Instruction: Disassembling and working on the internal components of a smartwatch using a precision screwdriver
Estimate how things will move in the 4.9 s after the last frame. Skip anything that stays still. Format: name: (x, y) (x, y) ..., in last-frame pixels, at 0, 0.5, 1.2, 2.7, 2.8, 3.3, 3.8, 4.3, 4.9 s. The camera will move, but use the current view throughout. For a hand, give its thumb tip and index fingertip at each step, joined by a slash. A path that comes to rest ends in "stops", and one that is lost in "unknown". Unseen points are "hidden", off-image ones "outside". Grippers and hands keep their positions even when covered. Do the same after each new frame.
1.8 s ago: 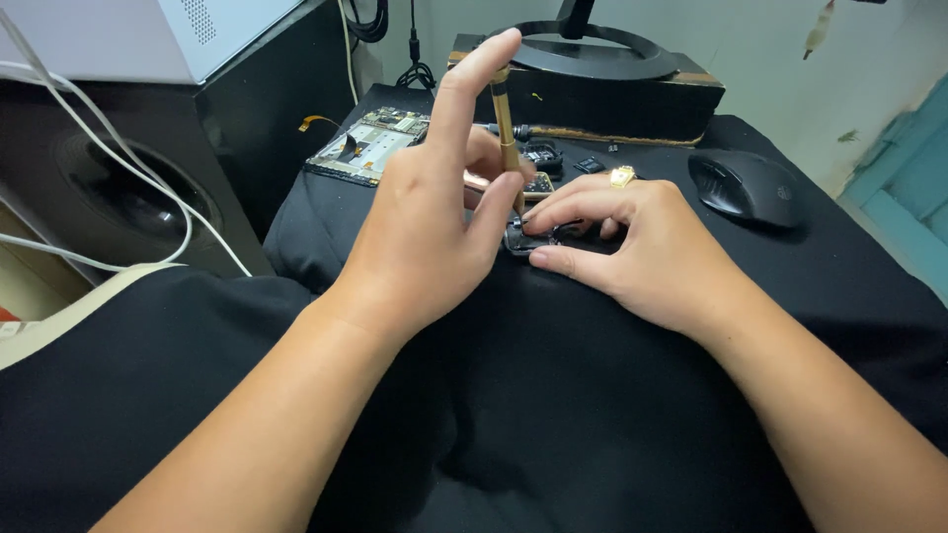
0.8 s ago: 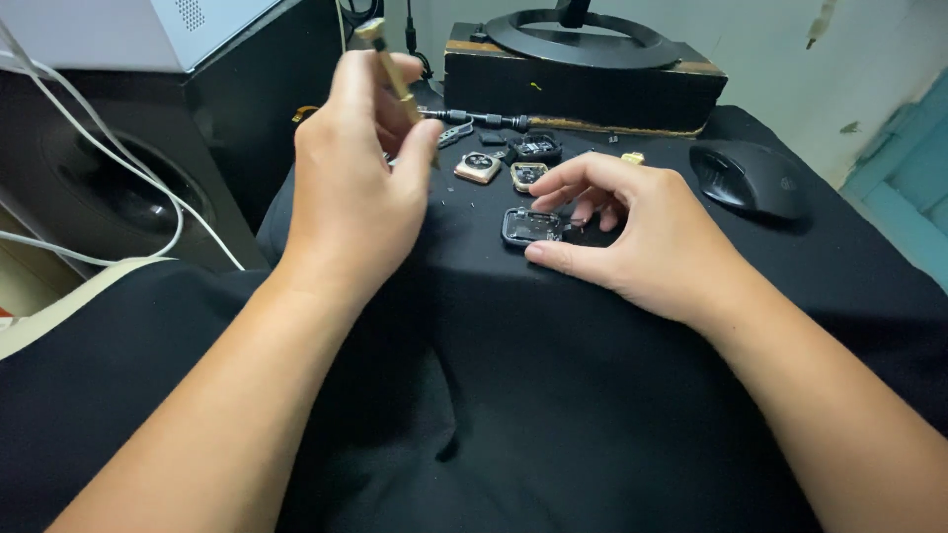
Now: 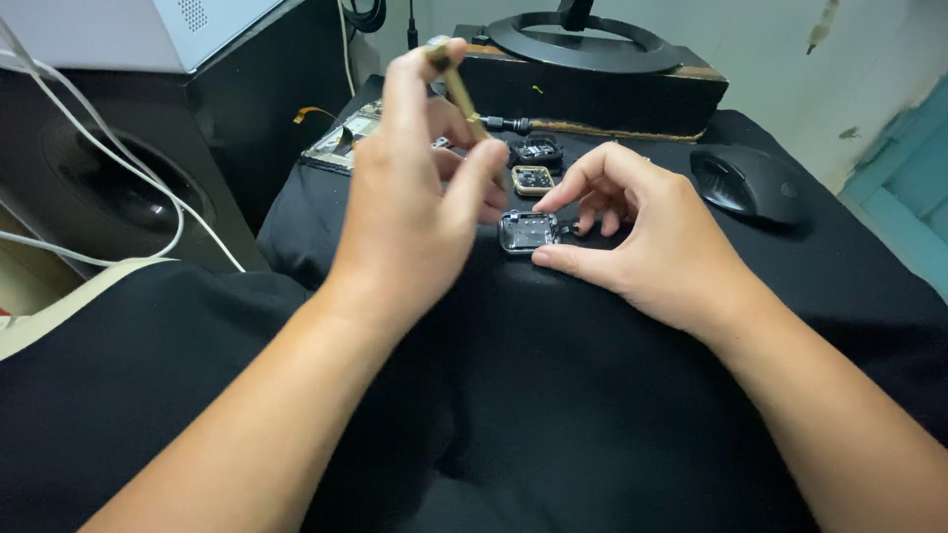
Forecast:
gold precision screwdriver: (468, 113) (505, 139) (547, 148) (537, 142) (530, 144) (526, 139) (522, 138) (525, 137) (512, 155)
left hand: (493, 147)/(460, 57) (528, 175)/(508, 42) (534, 183)/(574, 49) (544, 171)/(552, 42) (545, 168)/(546, 42) (540, 164)/(538, 36) (535, 168)/(534, 38) (538, 168)/(537, 35) (534, 177)/(527, 53)
right hand: (536, 260)/(552, 212) (536, 261)/(564, 215) (540, 258)/(589, 207) (548, 253)/(584, 216) stops

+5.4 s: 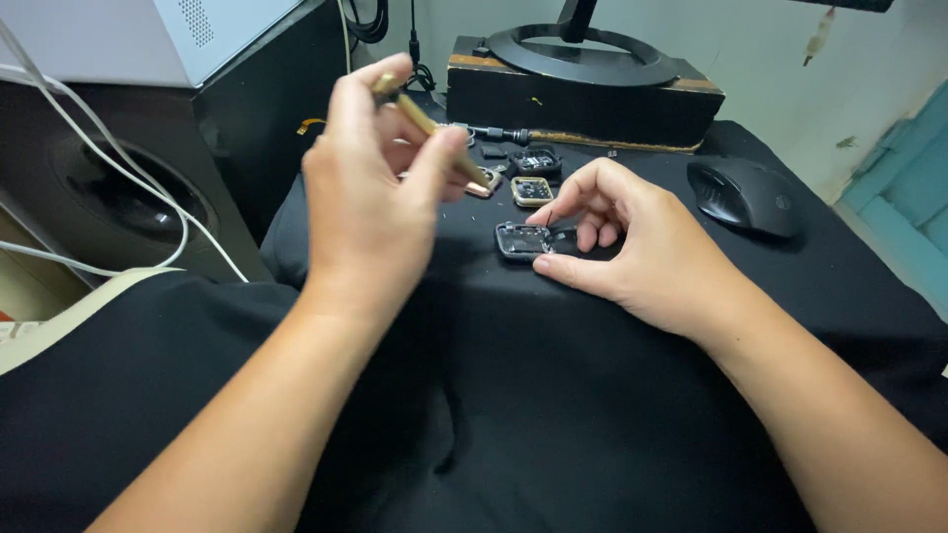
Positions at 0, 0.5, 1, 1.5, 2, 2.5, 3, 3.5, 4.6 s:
gold precision screwdriver: (431, 133) (383, 124) (457, 136) (496, 153) (504, 161) (524, 159) (524, 154) (524, 153) (516, 153)
open dark smartwatch casing: (524, 241) (535, 239) (531, 240) (540, 239) (539, 238) (540, 237) stops
left hand: (461, 134)/(415, 72) (405, 114)/(381, 118) (483, 134)/(442, 65) (516, 163)/(497, 96) (522, 172)/(508, 100) (532, 179)/(556, 69) (532, 187)/(561, 54) (532, 180)/(551, 51) (528, 178)/(541, 55)
right hand: (539, 266)/(554, 223) (543, 258)/(568, 205) (540, 271)/(537, 197) (543, 270)/(532, 213) (544, 269)/(534, 212) (545, 268)/(533, 214) (545, 265)/(522, 211) (548, 262)/(533, 207) (549, 261)/(537, 205)

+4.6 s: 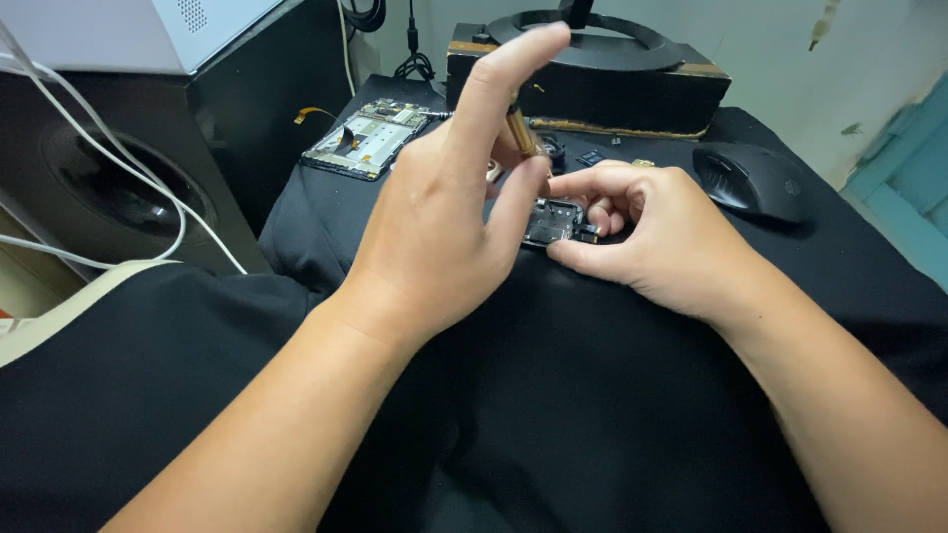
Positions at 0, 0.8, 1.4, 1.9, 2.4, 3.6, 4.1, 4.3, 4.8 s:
gold precision screwdriver: (523, 138) (516, 134) (515, 133) (502, 135) (459, 121) (367, 114) (408, 93) (487, 134) (503, 152)
left hand: (535, 164)/(549, 33) (534, 161)/(530, 21) (527, 166)/(527, 19) (528, 153)/(500, 24) (482, 129)/(429, 49) (382, 107)/(360, 99) (433, 96)/(404, 67) (505, 140)/(468, 50) (524, 161)/(505, 83)

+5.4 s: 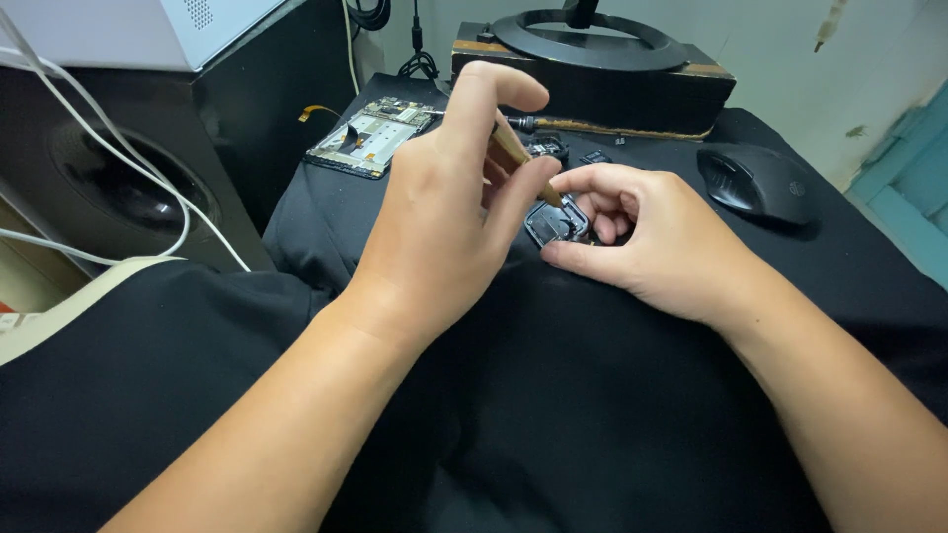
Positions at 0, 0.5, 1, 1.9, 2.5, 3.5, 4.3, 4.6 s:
gold precision screwdriver: (517, 151) (519, 150) (517, 153) (513, 154) (514, 155) (513, 158) (489, 144) (400, 106)
left hand: (549, 166)/(543, 103) (536, 173)/(545, 78) (535, 169)/(538, 69) (536, 165)/(529, 84) (532, 163)/(529, 87) (542, 174)/(524, 104) (504, 149)/(479, 65) (419, 107)/(404, 16)

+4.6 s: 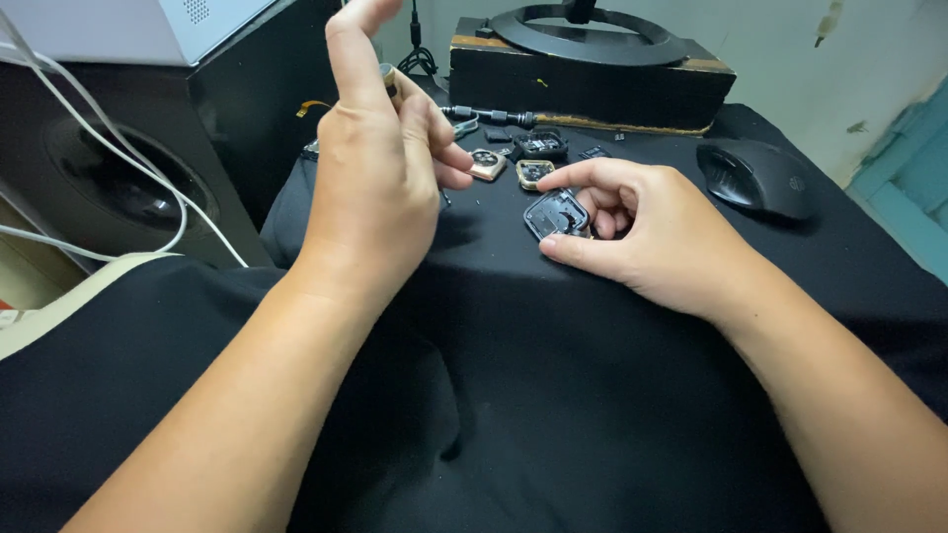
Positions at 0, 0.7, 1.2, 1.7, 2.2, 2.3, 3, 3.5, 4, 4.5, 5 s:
gold precision screwdriver: (398, 101) (373, 105) (350, 84) (456, 111) (510, 149) (512, 150) (525, 152) stops
left hand: (417, 102)/(402, 9) (407, 102)/(384, 88) (385, 67)/(355, 78) (483, 108)/(442, 56) (538, 153)/(512, 95) (541, 156)/(515, 100) (539, 172)/(551, 88) (543, 164)/(538, 103) (536, 165)/(541, 99) (537, 167)/(548, 95) (537, 163)/(550, 79)

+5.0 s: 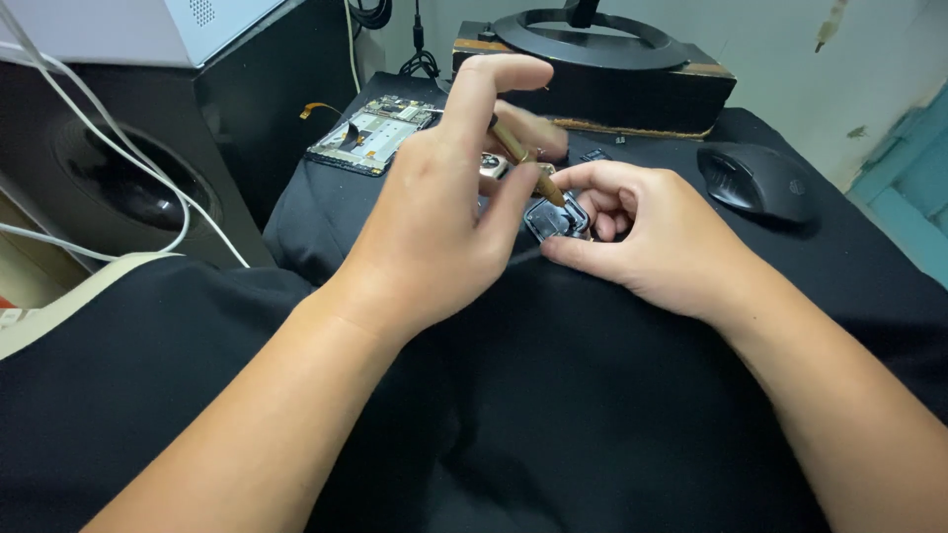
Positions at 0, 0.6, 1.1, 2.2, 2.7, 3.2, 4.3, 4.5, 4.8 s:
gold precision screwdriver: (521, 152) (522, 154) (516, 150) (519, 153) (513, 151) (512, 152) (404, 103) stops
left hand: (537, 166)/(549, 83) (534, 169)/(542, 88) (532, 168)/(548, 80) (532, 171)/(542, 70) (538, 166)/(544, 83) (530, 171)/(533, 81) (427, 97)/(409, 97) stops

